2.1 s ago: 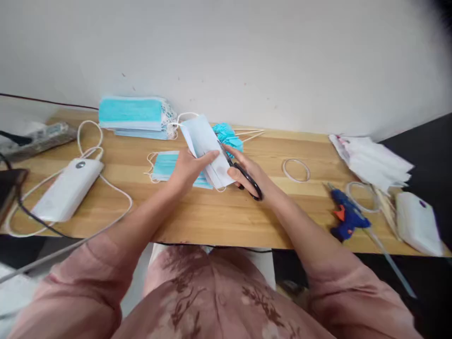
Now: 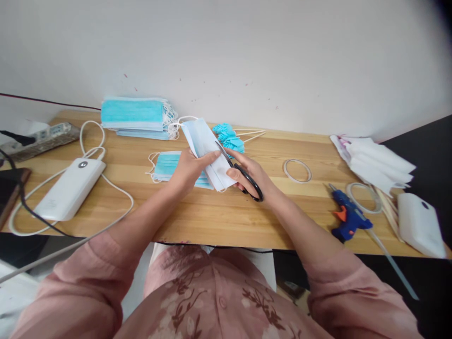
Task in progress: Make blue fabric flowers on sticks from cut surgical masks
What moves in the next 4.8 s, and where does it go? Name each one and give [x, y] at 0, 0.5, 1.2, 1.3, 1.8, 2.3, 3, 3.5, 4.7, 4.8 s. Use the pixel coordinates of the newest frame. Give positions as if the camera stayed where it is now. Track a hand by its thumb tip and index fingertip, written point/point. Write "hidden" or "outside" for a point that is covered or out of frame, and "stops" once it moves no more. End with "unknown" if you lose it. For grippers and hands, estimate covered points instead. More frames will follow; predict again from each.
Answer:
left hand: [222, 151]/[216, 150] [222, 152]/[215, 150] [218, 147]/[213, 148] [211, 141]/[211, 143] [214, 144]/[208, 142] [220, 149]/[213, 149] stops

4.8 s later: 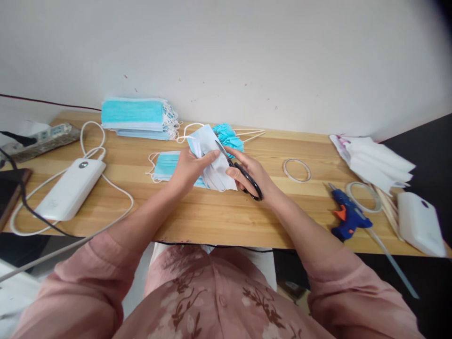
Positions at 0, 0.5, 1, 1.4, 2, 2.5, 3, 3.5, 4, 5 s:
pale blue surgical mask: [212, 157] [210, 157] [211, 158] [211, 159] [213, 161] [216, 165] stops
left hand: [221, 151]/[214, 150] [212, 141]/[209, 144] [214, 143]/[208, 142] [214, 144]/[208, 142] [216, 144]/[208, 143] [222, 151]/[215, 151] [223, 151]/[217, 151] [223, 152]/[217, 152] [223, 152]/[217, 152] [215, 142]/[211, 146]

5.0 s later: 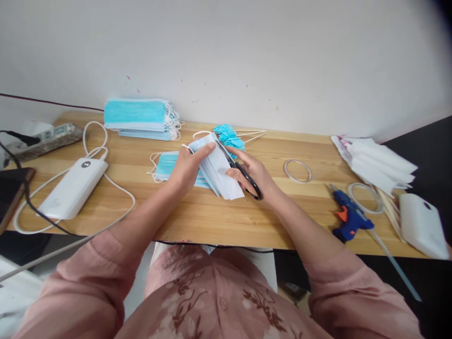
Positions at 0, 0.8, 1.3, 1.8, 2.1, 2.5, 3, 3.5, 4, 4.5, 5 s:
left hand: [217, 143]/[212, 146] [225, 152]/[219, 155] [225, 151]/[218, 155] [225, 152]/[219, 155] [225, 151]/[219, 155] [222, 147]/[218, 153] [222, 148]/[217, 154] [221, 148]/[217, 153] [223, 149]/[218, 150] [222, 151]/[220, 146] [215, 143]/[209, 146]
right hand: [222, 169]/[223, 149] [231, 171]/[220, 147] [230, 168]/[220, 147] [229, 168]/[220, 149] [228, 167]/[220, 149] [226, 168]/[220, 149] [226, 168]/[220, 148] [225, 168]/[221, 149] [226, 164]/[225, 145] [227, 160]/[229, 143] [241, 166]/[224, 149]

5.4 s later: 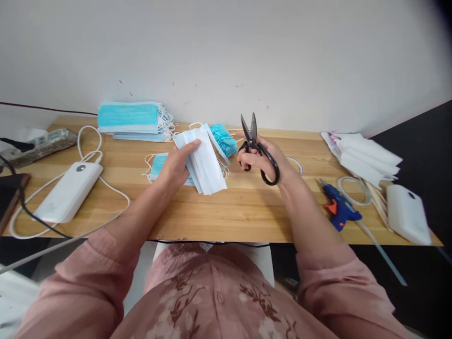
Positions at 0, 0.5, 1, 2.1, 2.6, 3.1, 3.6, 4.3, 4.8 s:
pale blue surgical mask: [201, 161] [199, 155] [208, 174] [198, 165] [202, 167] [207, 170] [210, 174] stops
black-handled scissors: [255, 149] [236, 162] [263, 140] [240, 163] [230, 169] [230, 165] [233, 164] stops
left hand: [201, 139]/[197, 138] [197, 134]/[193, 134] [219, 159]/[215, 158] [203, 139]/[199, 144] [206, 141]/[204, 146] [213, 146]/[210, 150] [218, 152]/[214, 156] stops
right hand: [237, 157]/[234, 134] [223, 175]/[216, 149] [242, 147]/[244, 124] [229, 164]/[221, 159] [215, 172]/[214, 163] [217, 167]/[217, 163] [221, 165]/[226, 169] [221, 164]/[230, 170] [220, 165]/[231, 170]

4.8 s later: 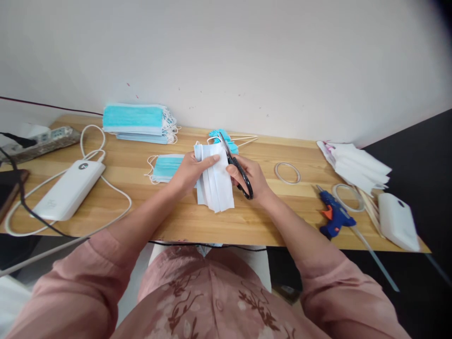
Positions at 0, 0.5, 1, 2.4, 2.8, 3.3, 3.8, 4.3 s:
pale blue surgical mask: [215, 176] [214, 176] [208, 164] [210, 169] [208, 182] [217, 159] [210, 150] [193, 146]
black-handled scissors: [234, 165] [234, 164] [239, 161] [256, 152] [247, 157] [267, 147] [256, 151] [242, 158]
left hand: [221, 156]/[217, 160] [221, 156]/[216, 160] [218, 154]/[216, 154] [212, 151]/[211, 145] [222, 168]/[225, 154] [203, 140]/[216, 139] [226, 160]/[227, 143] [207, 139]/[211, 136]
right hand: [223, 167]/[232, 173] [223, 168]/[232, 174] [227, 160]/[223, 162] [238, 162]/[237, 142] [230, 165]/[231, 146] [248, 149]/[247, 130] [236, 153]/[241, 135] [224, 165]/[227, 138]

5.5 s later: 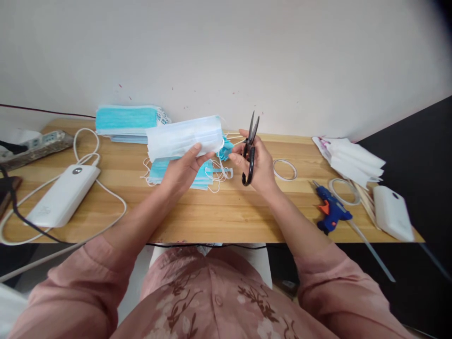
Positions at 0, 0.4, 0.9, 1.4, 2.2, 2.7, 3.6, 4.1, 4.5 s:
pale blue surgical mask: [185, 138] [195, 145] [195, 144] [185, 140] [184, 140] [187, 141] stops
black-handled scissors: [249, 149] [245, 154] [245, 153] [251, 150] [232, 167] stops
left hand: [204, 143]/[200, 132] [215, 151]/[211, 135] [217, 155]/[213, 151] [207, 148]/[198, 135] [208, 147]/[201, 144] [210, 149]/[204, 147] [210, 150]/[205, 146] [210, 149]/[207, 145] [210, 149]/[205, 141]
right hand: [228, 154]/[237, 133] [228, 158]/[230, 142] [229, 157]/[230, 140] [235, 148]/[236, 141] [218, 162]/[215, 162] [221, 159]/[219, 169] [220, 158]/[217, 167] [220, 158]/[217, 166] [220, 157]/[221, 160]

